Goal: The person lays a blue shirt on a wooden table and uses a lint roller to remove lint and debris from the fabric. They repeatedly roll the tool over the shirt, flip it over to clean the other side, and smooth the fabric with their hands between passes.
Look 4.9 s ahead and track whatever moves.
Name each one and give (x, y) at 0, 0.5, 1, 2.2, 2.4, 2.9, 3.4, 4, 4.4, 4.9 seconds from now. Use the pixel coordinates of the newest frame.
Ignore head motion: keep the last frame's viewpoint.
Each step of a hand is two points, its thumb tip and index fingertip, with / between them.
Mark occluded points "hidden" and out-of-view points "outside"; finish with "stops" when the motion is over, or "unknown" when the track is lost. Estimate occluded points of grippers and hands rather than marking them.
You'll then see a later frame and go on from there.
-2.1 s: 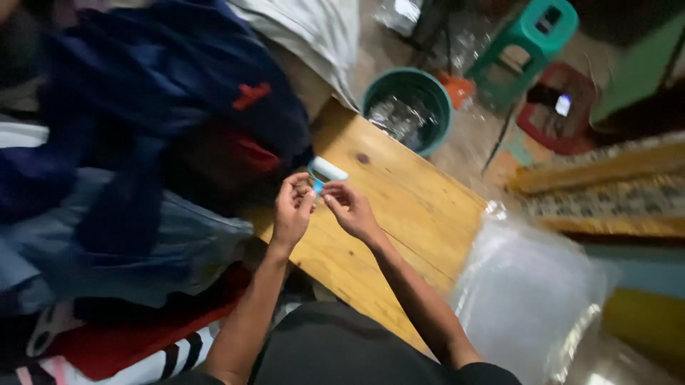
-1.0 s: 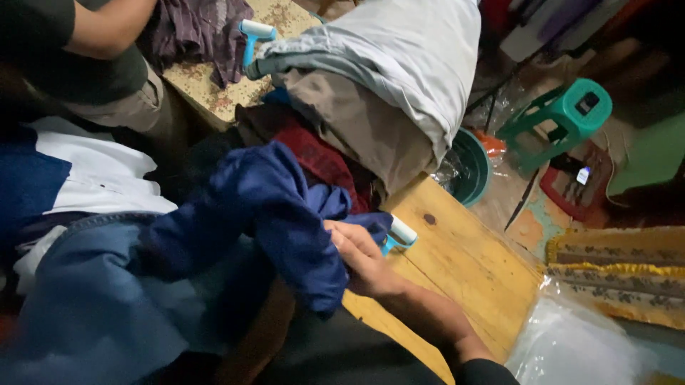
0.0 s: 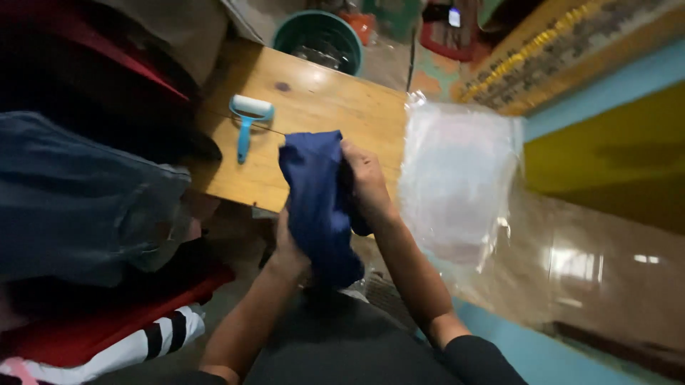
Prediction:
navy blue shirt with red logo: (319, 205) (353, 212) (378, 201) (395, 189) (402, 199) (374, 232) (359, 238) (346, 294) (352, 290) (359, 181)
left hand: (302, 193)/(322, 188) (352, 190)/(360, 194) (382, 220)/(377, 201) (400, 189)/(407, 188) (406, 216)/(407, 238) (384, 224)/(394, 224) (334, 237)/(340, 252) (319, 312)/(328, 311) (331, 307)/(325, 303) (359, 107)/(362, 106)
right hand: (346, 149)/(337, 163) (369, 235)/(371, 216) (381, 207)/(386, 191) (432, 168)/(422, 143) (438, 180)/(421, 151) (392, 223)/(396, 208) (431, 256)/(434, 245) (413, 320)/(405, 302) (437, 297)/(441, 270) (446, 112)/(450, 98)

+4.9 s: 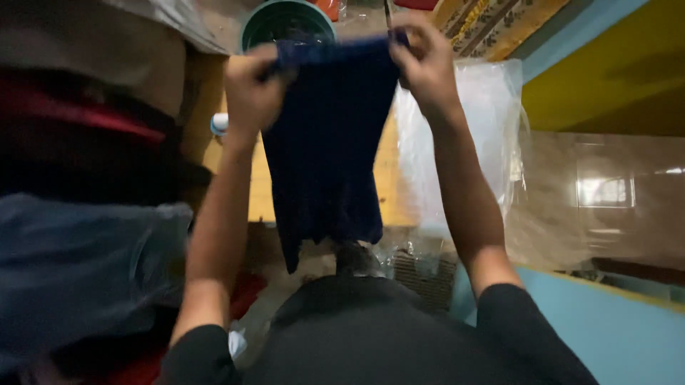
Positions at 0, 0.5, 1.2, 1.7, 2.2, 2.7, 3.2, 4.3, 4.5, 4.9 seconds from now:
navy blue shirt with red logo: (326, 144) (310, 142) (319, 139) stops
blue-handled lint roller: (219, 125) (219, 125) (219, 125) (276, 115) (308, 44) (332, 69) (301, 87) (320, 95) (331, 90) (321, 91)
left hand: (295, 64)/(298, 62) (308, 120)/(298, 95) (284, 128)/(275, 129) (283, 137)/(283, 136) (313, 54)/(298, 50) (337, 82)/(324, 77) (297, 91)/(292, 94) (313, 106)/(312, 93) (328, 106)/(325, 94) (316, 103)/(315, 90)
right hand: (389, 44)/(389, 27) (317, 118)/(325, 89) (328, 134)/(336, 111) (305, 119)/(320, 89) (317, 117)/(339, 86) (327, 131)/(342, 90) (336, 106)/(341, 84) (319, 79)/(309, 70) (309, 69)/(309, 69) (305, 67)/(309, 70)

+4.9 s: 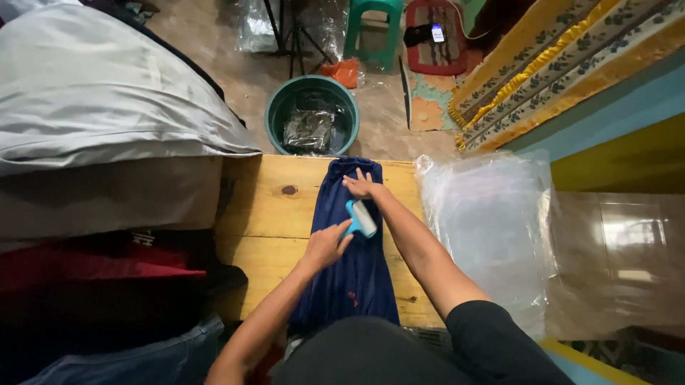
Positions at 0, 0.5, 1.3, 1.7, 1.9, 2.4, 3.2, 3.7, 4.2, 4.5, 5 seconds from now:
blue-handled lint roller: (358, 222) (313, 235) (327, 198) (329, 206) (332, 230) (330, 228) (322, 201) (321, 224) (346, 230) (288, 241) (314, 256)
left hand: (351, 236)/(352, 221) (310, 250)/(296, 257) (330, 211)/(318, 201) (328, 221)/(318, 223) (333, 246)/(326, 247) (333, 245)/(321, 247) (322, 217)/(314, 213) (313, 233)/(311, 226) (337, 235)/(336, 229) (276, 249)/(273, 244) (302, 265)/(302, 258)
right hand: (341, 180)/(344, 176) (342, 185)/(345, 171) (348, 215)/(361, 193) (353, 222)/(364, 199) (351, 242)/(361, 220) (352, 240)/(364, 217) (364, 227)/(371, 206) (355, 244)/(366, 216) (355, 259)/(367, 216) (359, 266)/(368, 217) (363, 269)/(368, 217)

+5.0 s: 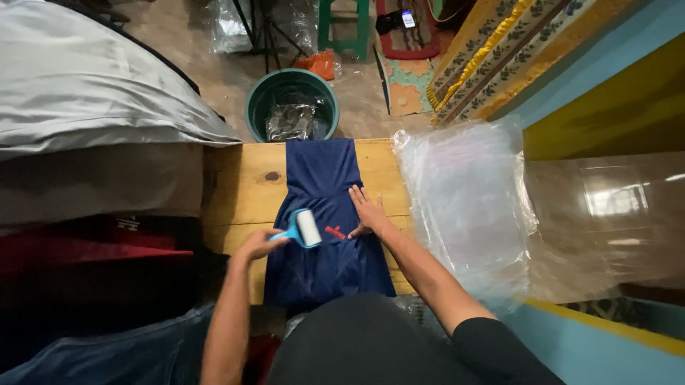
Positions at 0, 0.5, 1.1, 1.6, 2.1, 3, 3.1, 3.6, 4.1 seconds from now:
blue-handled lint roller: (299, 230) (299, 214) (266, 168) (278, 198) (285, 204) (341, 195) (341, 194) (311, 191) (313, 194)
left hand: (288, 239)/(288, 235) (304, 232)/(299, 237) (270, 186)/(264, 193) (282, 216)/(275, 222) (286, 224)/(276, 224) (336, 193)/(325, 197) (335, 190)/(325, 195) (306, 188)/(293, 190) (308, 190)/(297, 193)
right hand: (348, 239)/(349, 189) (333, 230)/(346, 200) (337, 193)/(349, 165) (324, 241)/(345, 206) (353, 228)/(357, 192) (360, 220)/(359, 182) (359, 221)/(358, 182) (349, 217)/(347, 188) (348, 218)/(351, 188)

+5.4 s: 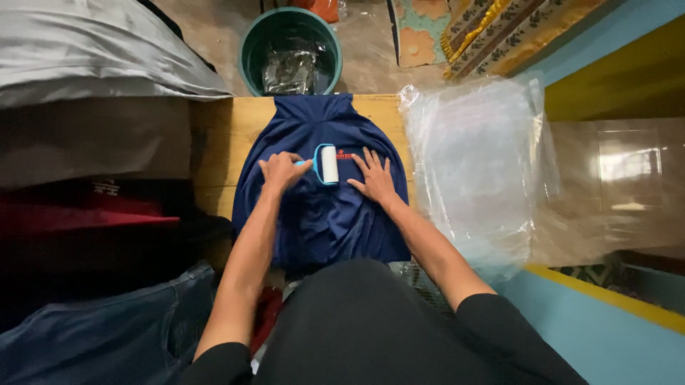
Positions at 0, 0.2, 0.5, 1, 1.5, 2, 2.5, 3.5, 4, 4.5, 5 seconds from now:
blue-handled lint roller: (320, 164) (314, 162) (337, 163) (327, 164) (336, 160) (339, 155) (329, 162) (280, 155) (316, 148) (286, 160) (268, 185)
left hand: (311, 160)/(303, 164) (306, 160)/(297, 162) (330, 161)/(321, 163) (320, 160)/(310, 163) (329, 155)/(320, 158) (331, 151)/(321, 155) (319, 158)/(311, 161) (280, 173)/(272, 175) (311, 165)/(307, 150) (284, 173)/(276, 164) (268, 197)/(262, 196)
right hand: (348, 181)/(352, 154) (348, 181)/(352, 153) (354, 182)/(358, 151) (351, 183)/(359, 151) (352, 185)/(360, 150) (354, 185)/(359, 149) (352, 186)/(360, 150) (356, 190)/(349, 152) (345, 187)/(361, 137) stops

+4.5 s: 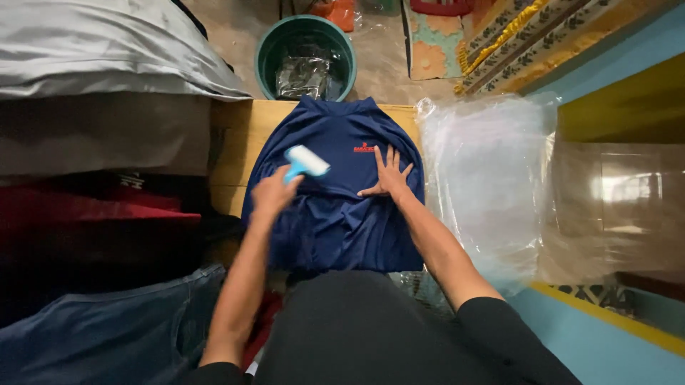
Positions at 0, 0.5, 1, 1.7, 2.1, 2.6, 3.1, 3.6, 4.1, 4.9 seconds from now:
navy blue shirt with red logo: (335, 187) (335, 188) (335, 189) (332, 188) (331, 186) (334, 193) (332, 193) (329, 200) (331, 203) (337, 196)
blue-handled lint roller: (302, 166) (281, 189) (299, 171) (306, 172) (291, 163) (316, 201) (308, 219) (307, 235) stops
left hand: (300, 178)/(291, 169) (281, 201)/(274, 200) (300, 188)/(292, 189) (307, 190)/(297, 190) (293, 180)/(284, 182) (319, 225)/(304, 229) (304, 247)/(296, 246) (313, 262)/(300, 261) (313, 268)/(299, 269) (309, 268)/(297, 265)
right hand: (360, 197)/(375, 146) (361, 197)/(377, 146) (344, 199)/(373, 174) (332, 218)/(365, 185) (347, 206)/(370, 163) (355, 227)/(372, 211) (377, 232)/(380, 226) (362, 257)/(372, 244) (372, 248)/(377, 240) (366, 250)/(373, 243)

